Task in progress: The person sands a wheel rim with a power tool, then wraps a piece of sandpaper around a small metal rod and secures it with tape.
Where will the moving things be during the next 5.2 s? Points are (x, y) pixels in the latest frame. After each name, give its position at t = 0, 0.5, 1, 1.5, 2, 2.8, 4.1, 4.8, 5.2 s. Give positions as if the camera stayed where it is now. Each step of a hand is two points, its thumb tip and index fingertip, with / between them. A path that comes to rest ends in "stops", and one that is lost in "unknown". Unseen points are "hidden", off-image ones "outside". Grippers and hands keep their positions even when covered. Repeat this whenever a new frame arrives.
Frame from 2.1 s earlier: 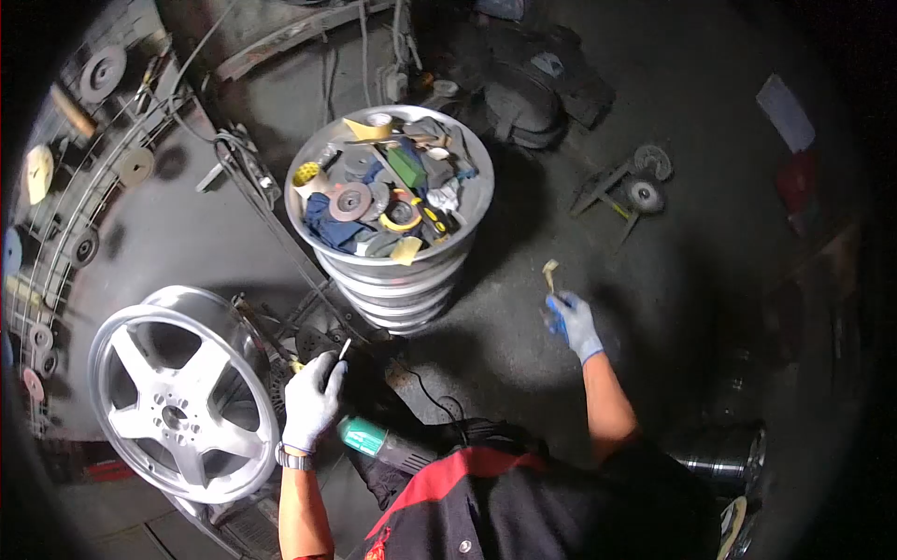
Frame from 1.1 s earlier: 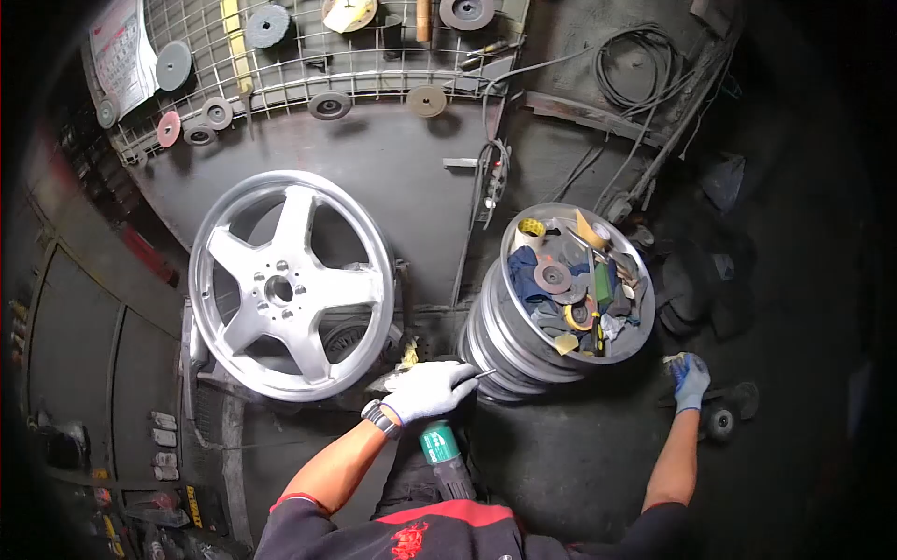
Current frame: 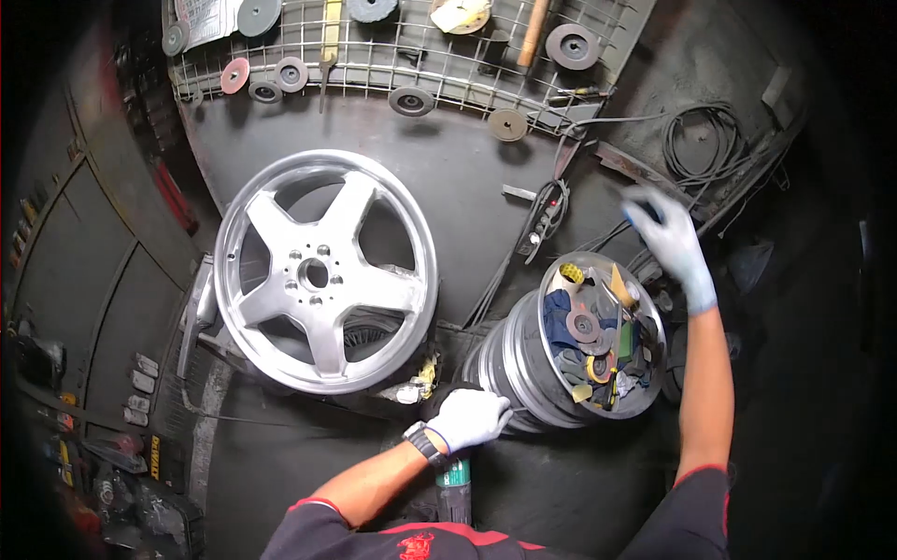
small metal rod: (517, 409) (511, 389) (515, 371) (514, 368) hidden hidden hidden hidden hidden
grey-brown sandpaper piece: hidden hidden hidden hidden (479, 98) (458, 318) (471, 328) stops
folded dark sandpaper sheet: (493, 53) (493, 53) (494, 52) (494, 53) (488, 99) (459, 324) (471, 334) stops
left hand: (511, 410)/(496, 409) (501, 390)/(490, 393) (504, 374)/(494, 376) (505, 375)/(494, 373) (509, 362)/(496, 338) (472, 324)/(472, 315) (474, 339)/(480, 320) (478, 344)/(489, 322) (479, 348)/(485, 319)
right hand: (632, 207)/(632, 188) (498, 38)/(487, 27) (493, 39)/(492, 39) (497, 48)/(488, 34) (532, 122)/(512, 100) (475, 354)/(474, 339) (488, 359)/(483, 354) (489, 364)/(486, 351) (483, 365)/(485, 351)

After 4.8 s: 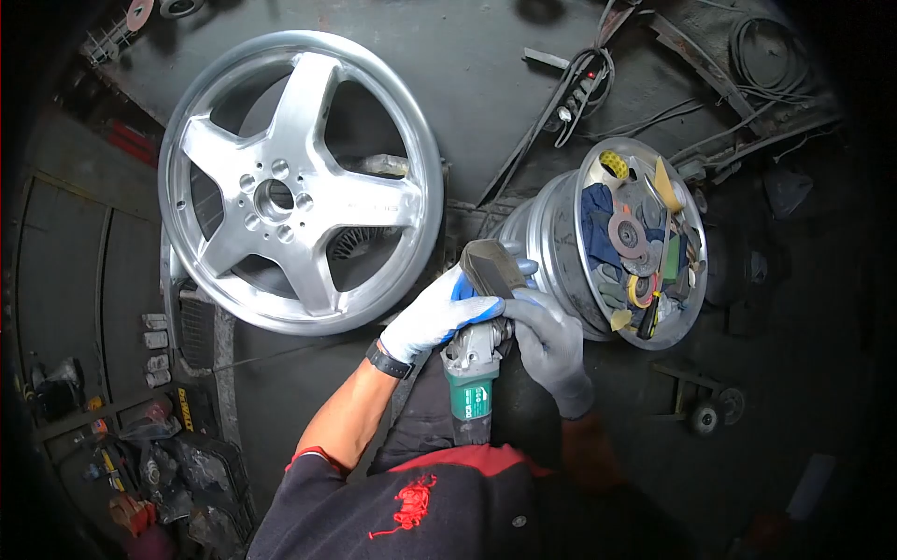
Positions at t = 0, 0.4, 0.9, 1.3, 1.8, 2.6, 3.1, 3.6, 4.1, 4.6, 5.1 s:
grey-brown sandpaper piece: (493, 270) (495, 267) (496, 266) (495, 265) (491, 263) (499, 271) (492, 264) (514, 304) (511, 291) (510, 288) (492, 276)
folded dark sandpaper sheet: (493, 270) (495, 267) (496, 266) (495, 265) (491, 263) (486, 287) (489, 281) outside outside outside hidden
left hand: (504, 299)/(517, 250) (505, 297)/(511, 242) (506, 299)/(511, 243) (506, 295)/(511, 243) (502, 289)/(509, 246) (489, 295)/(507, 253) (494, 283)/(498, 243) (512, 302)/(528, 274) (507, 292)/(528, 267) (508, 293)/(525, 266) (477, 285)/(495, 259)
right hand: (518, 312)/(514, 297) (510, 315)/(512, 292) (514, 313)/(514, 294) (521, 305)/(515, 290) (509, 309)/(509, 292) (537, 298)/(535, 287) (491, 318)/(514, 280) outside unknown

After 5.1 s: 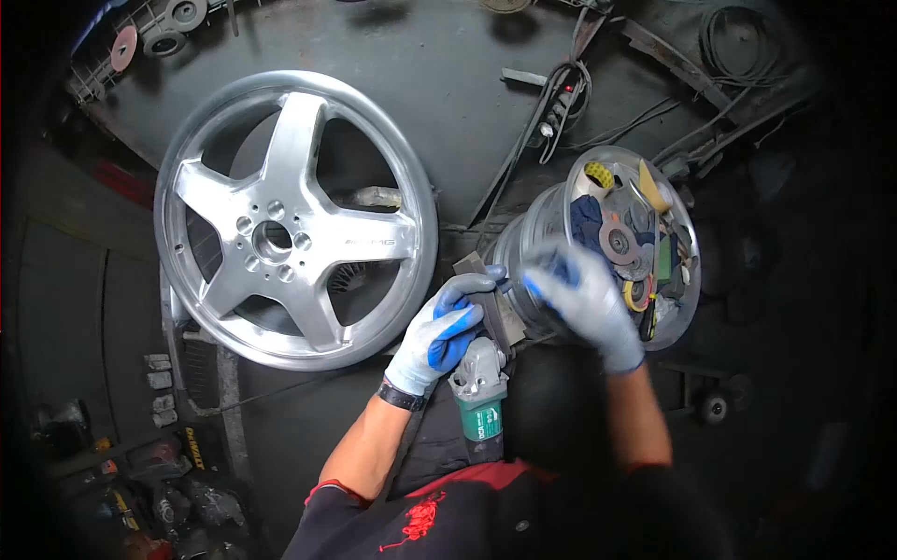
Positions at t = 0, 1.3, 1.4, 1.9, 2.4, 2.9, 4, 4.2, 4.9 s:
grey-brown sandpaper piece: (492, 301) (559, 331) (560, 325) (559, 326) (568, 335) (574, 347) (597, 384) stops
left hand: (479, 312)/(493, 284) (551, 306)/(547, 309) (551, 304)/(547, 306) (544, 301)/(541, 305) (555, 307)/(550, 311) (564, 316)/(561, 331) (584, 382)/(572, 382) (583, 377)/(581, 368) (596, 357)/(589, 350)
right hand: (525, 270)/(525, 252) (575, 318)/(574, 299) (584, 323)/(576, 309) (604, 324)/(588, 324) (590, 333)/(577, 324) (588, 361)/(578, 333) (622, 367)/(611, 354) (625, 368)/(614, 356) (618, 379)/(611, 384)

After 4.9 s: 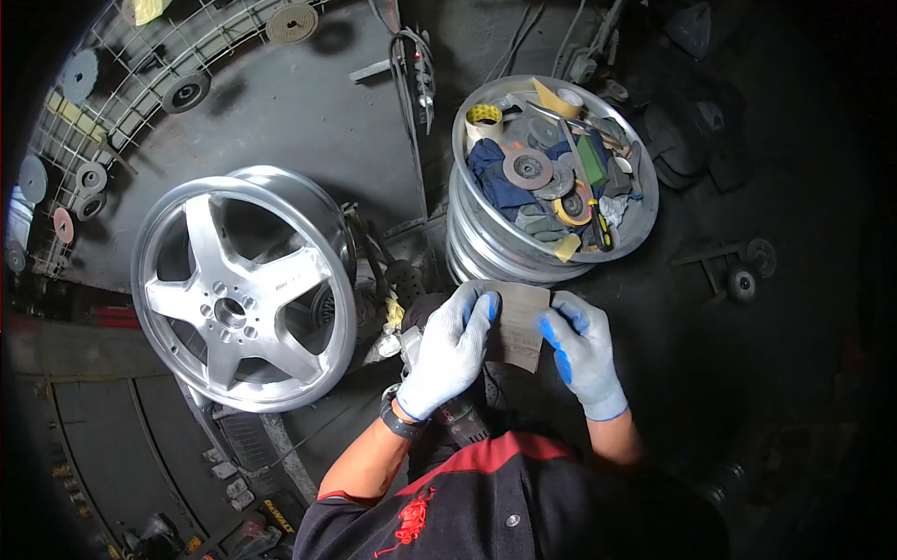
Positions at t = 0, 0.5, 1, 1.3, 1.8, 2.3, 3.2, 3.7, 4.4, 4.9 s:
small metal rod: hidden hidden (475, 309) (486, 315) (503, 323) stops
grey-brown sandpaper piece: (517, 323) (519, 328) (526, 360) (549, 335) (532, 326) (524, 327) (520, 329) (512, 334) (526, 344) (547, 349)
left hand: (493, 297)/(497, 292) (495, 303)/(497, 299) (510, 340)/(511, 325) (480, 310)/(476, 287) (487, 332)/(484, 322) (475, 330)/(474, 321) (461, 333)/(475, 318) (476, 333)/(472, 323) (496, 335)/(471, 325) (494, 329)/(471, 323)
right hand: (538, 310)/(537, 317) (544, 307)/(547, 322) (542, 337)/(535, 316) (570, 318)/(558, 304) (556, 313)/(540, 303) (548, 314)/(532, 305) (543, 315)/(527, 304) (533, 318)/(512, 306) (529, 321)/(516, 309) (540, 316)/(531, 305)

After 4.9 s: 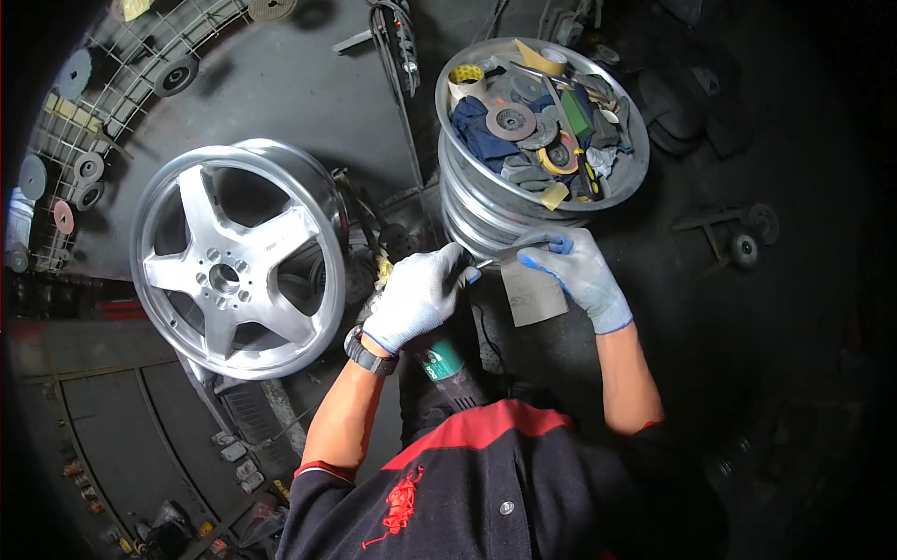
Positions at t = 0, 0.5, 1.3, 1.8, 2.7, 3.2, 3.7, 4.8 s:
grey-brown sandpaper piece: (533, 290) (527, 291) (524, 292) (527, 289) (516, 274) (509, 276) (504, 287) (505, 286)
left hand: (477, 269)/(453, 264) (475, 269)/(454, 262) (472, 269)/(458, 257) (490, 267)/(480, 247) (483, 273)/(464, 262) (479, 271)/(465, 263) (468, 268)/(457, 258) (455, 272)/(455, 262)
right hand: (523, 255)/(515, 245) (519, 253)/(510, 240) (517, 255)/(509, 242) (520, 251)/(512, 241) (512, 257)/(506, 244) (503, 258)/(498, 246) (493, 275)/(486, 263) (499, 271)/(495, 265)

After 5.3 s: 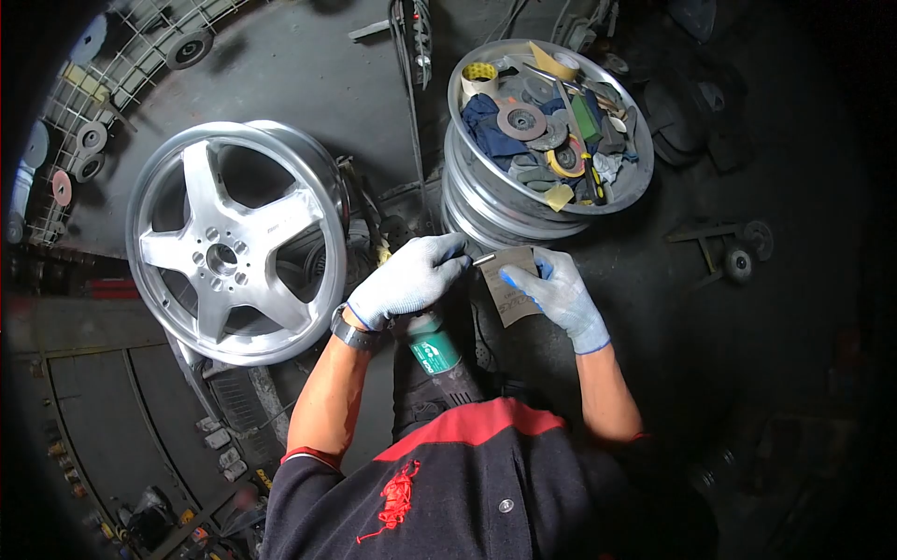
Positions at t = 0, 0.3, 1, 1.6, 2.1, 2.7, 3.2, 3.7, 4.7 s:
left hand: (461, 259)/(457, 260) (469, 262)/(467, 265) (473, 267)/(465, 252) (474, 268)/(472, 249) (490, 264)/(473, 258) (491, 265)/(480, 252) (490, 269)/(484, 252) (489, 269)/(485, 249) (477, 264)/(470, 257)
right hand: (506, 269)/(500, 263) (508, 269)/(502, 263) (505, 267)/(501, 257) (511, 259)/(502, 245) (514, 259)/(506, 248) (511, 250)/(504, 247) (507, 256)/(505, 250) (513, 251)/(508, 247) (548, 253)/(541, 216)

